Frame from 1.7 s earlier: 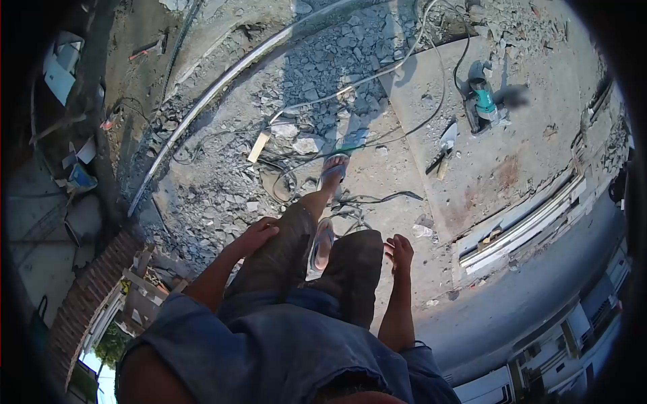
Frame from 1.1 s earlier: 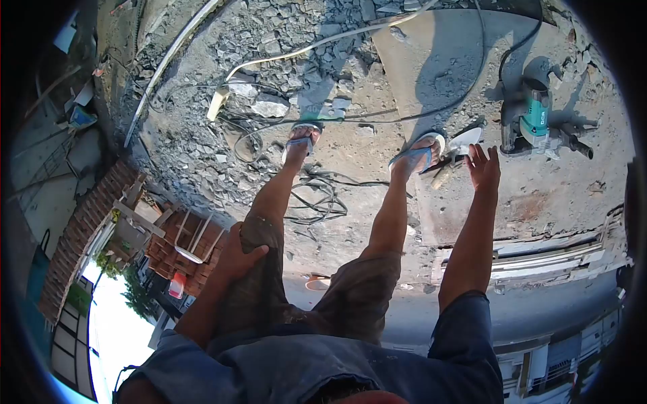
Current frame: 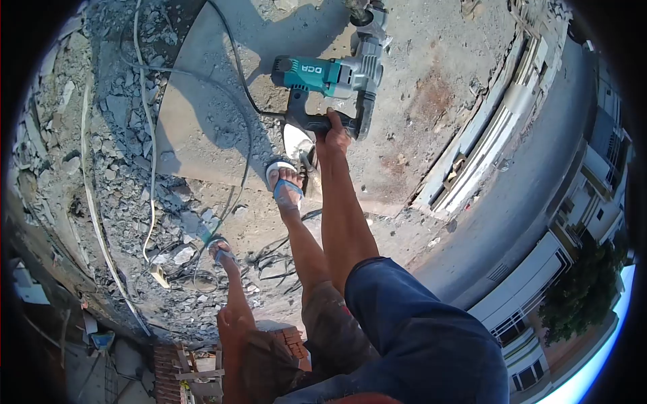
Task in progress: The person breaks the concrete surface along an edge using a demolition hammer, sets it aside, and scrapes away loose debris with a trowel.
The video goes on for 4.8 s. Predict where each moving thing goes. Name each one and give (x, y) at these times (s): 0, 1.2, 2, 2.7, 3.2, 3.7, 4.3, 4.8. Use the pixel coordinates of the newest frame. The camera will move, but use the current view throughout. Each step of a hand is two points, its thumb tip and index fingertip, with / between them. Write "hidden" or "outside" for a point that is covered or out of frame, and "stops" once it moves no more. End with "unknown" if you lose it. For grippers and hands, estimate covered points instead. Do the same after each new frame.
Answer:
teal and grey demolition hammer: (349, 76) (291, 284) (227, 389) (186, 380) (144, 349) (136, 337) (130, 334) (128, 331)
left hand: (242, 316)/(223, 307) (222, 303)/(215, 294) (202, 379)/(200, 372) (169, 367)/(167, 363) (142, 328)/(141, 324) (134, 319)/(134, 314) (130, 317)/(129, 312) (129, 319)/(128, 313)
right hand: (331, 108)/(333, 109) (324, 371)/(327, 355) outside outside (154, 373)/(149, 364) (137, 360)/(134, 352) (126, 357)/(124, 351) (126, 354)/(125, 346)

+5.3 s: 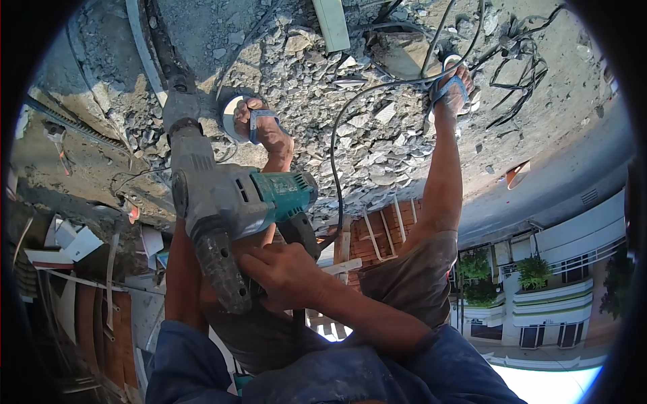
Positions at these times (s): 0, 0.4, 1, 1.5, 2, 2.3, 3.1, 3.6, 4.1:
teal and grey demolition hammer: (217, 202) (250, 186) (210, 181) (264, 138) (296, 219) (269, 210) (206, 159) (259, 124) (262, 204)
left hand: (206, 169)/(202, 162) (216, 155)/(212, 151) (198, 164)/(199, 162) (240, 127)/(238, 136) (239, 213)/(229, 215) (223, 174)/(216, 175) (179, 129)/(194, 129) (218, 125)/(214, 131) (224, 172)/(224, 173)
right hand: (262, 287)/(248, 262) (300, 250)/(290, 229) (230, 296)/(220, 240) (316, 210)/(304, 184) (349, 320)/(351, 295) (316, 333)/(316, 297) (238, 276)/(235, 231) (318, 184)/(318, 159) (323, 339)/(330, 302)

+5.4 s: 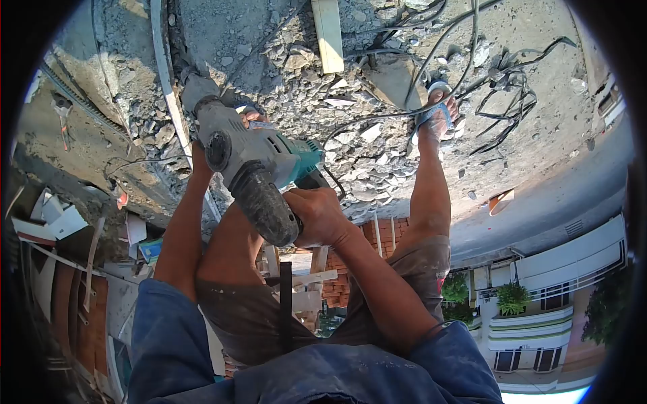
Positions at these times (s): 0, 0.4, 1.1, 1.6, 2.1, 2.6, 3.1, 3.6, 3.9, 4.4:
teal and grey demolition hammer: (248, 160) (264, 140) (267, 207) (208, 173) (239, 141) (265, 196) (226, 189) (176, 181) (229, 143) (263, 143)
left hand: (214, 139)/(216, 129) (233, 132)/(225, 123) (221, 191)/(220, 191) (192, 170)/(196, 156) (207, 142)/(201, 142) (218, 183)/(220, 174) (199, 164)/(202, 154) (163, 154)/(172, 148) (195, 144)/(189, 143) (220, 154)/(210, 160)
right hand: (284, 230)/(275, 199) (299, 199)/(302, 179) (319, 289)/(322, 258) (233, 264)/(235, 231) (278, 207)/(280, 180) (309, 291)/(321, 255) (246, 278)/(258, 243) (176, 271)/(182, 235) (254, 226)/(254, 194) (320, 214)/(319, 188)

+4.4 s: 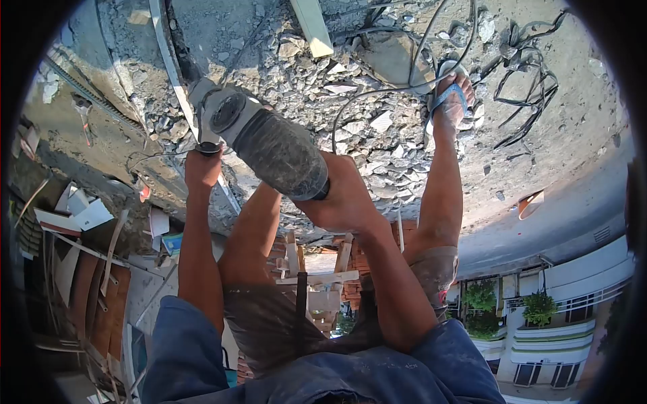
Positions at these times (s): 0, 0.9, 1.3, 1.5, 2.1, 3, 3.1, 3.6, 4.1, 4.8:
teal and grey demolition hammer: (253, 129) (255, 151) (257, 157) (244, 164) (257, 119) (191, 176) (178, 165) (246, 137) (263, 144) (190, 190)
left hand: (220, 144)/(213, 151) (219, 145)/(211, 145) (218, 149)/(211, 151) (205, 142)/(203, 137) (214, 120)/(207, 129) (183, 148)/(183, 137) (172, 142)/(176, 131) (218, 128)/(216, 128) (233, 152)/(233, 155) (171, 159)/(179, 156)
right hand: (293, 194)/(293, 167) (268, 200)/(277, 180) (281, 215)/(290, 187) (246, 228)/(267, 205) (282, 166)/(284, 146) (185, 250)/(188, 219) (168, 245)/(168, 213) (253, 201)/(252, 170) (299, 208)/(300, 184) (185, 269)/(182, 242)

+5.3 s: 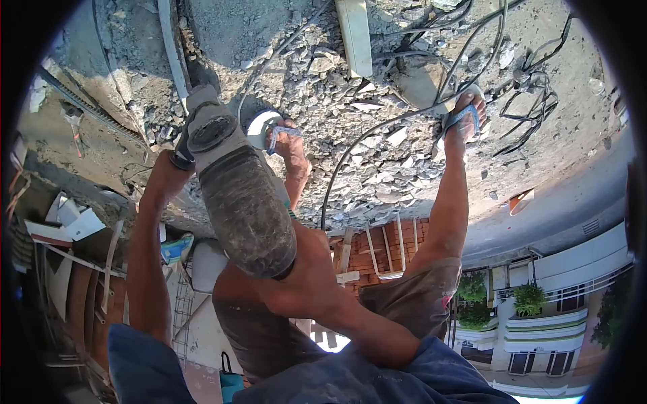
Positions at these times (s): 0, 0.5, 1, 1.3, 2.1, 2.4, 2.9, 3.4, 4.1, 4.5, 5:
teal and grey demolition hammer: (231, 167) (261, 139) (275, 132) (289, 174) (292, 153) (301, 134) (273, 193) (222, 161) (273, 135) (255, 186) (197, 226)
left hand: (195, 159)/(193, 159) (222, 153)/(218, 156) (231, 154)/(221, 157) (231, 166)/(224, 166) (233, 145)/(226, 151) (238, 145)/(230, 149) (224, 167)/(224, 163) (196, 151)/(200, 145) (249, 129)/(246, 128) (229, 172)/(222, 172) (180, 187)/(184, 180)
right hand: (252, 258)/(252, 221) (329, 204)/(333, 176) (340, 189)/(343, 167) (344, 251)/(358, 230) (324, 212)/(327, 191) (340, 197)/(344, 178) (303, 278)/(322, 253) (226, 275)/(239, 243) (331, 209)/(315, 180) (270, 294)/(269, 270) (201, 330)/(207, 317)

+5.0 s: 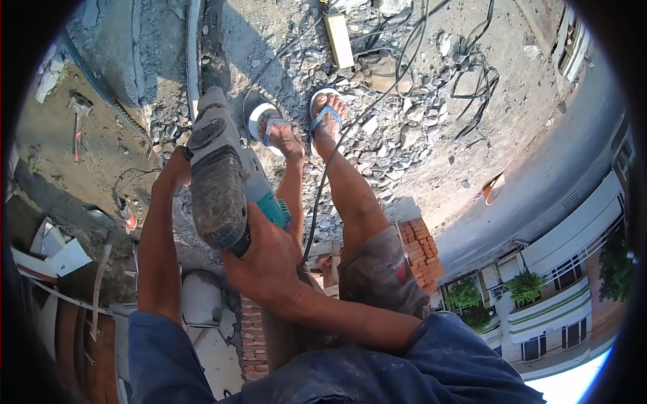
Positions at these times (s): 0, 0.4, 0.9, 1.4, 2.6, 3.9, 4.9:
teal and grey demolition hammer: (222, 167) (211, 149) (201, 140) (208, 151) (247, 178) (231, 190) (259, 153)
left hand: (197, 155)/(200, 153) (173, 149)/(179, 135) (175, 129)/(177, 124) (179, 136)/(170, 132) (197, 152)/(189, 146) (193, 163)/(180, 162) (204, 143)/(196, 142)
right hand: (228, 242)/(240, 218) (213, 213)/(233, 190) (192, 186)/(216, 164) (212, 205)/(227, 185) (254, 215)/(262, 210) (246, 249)/(257, 227) (272, 193)/(282, 185)

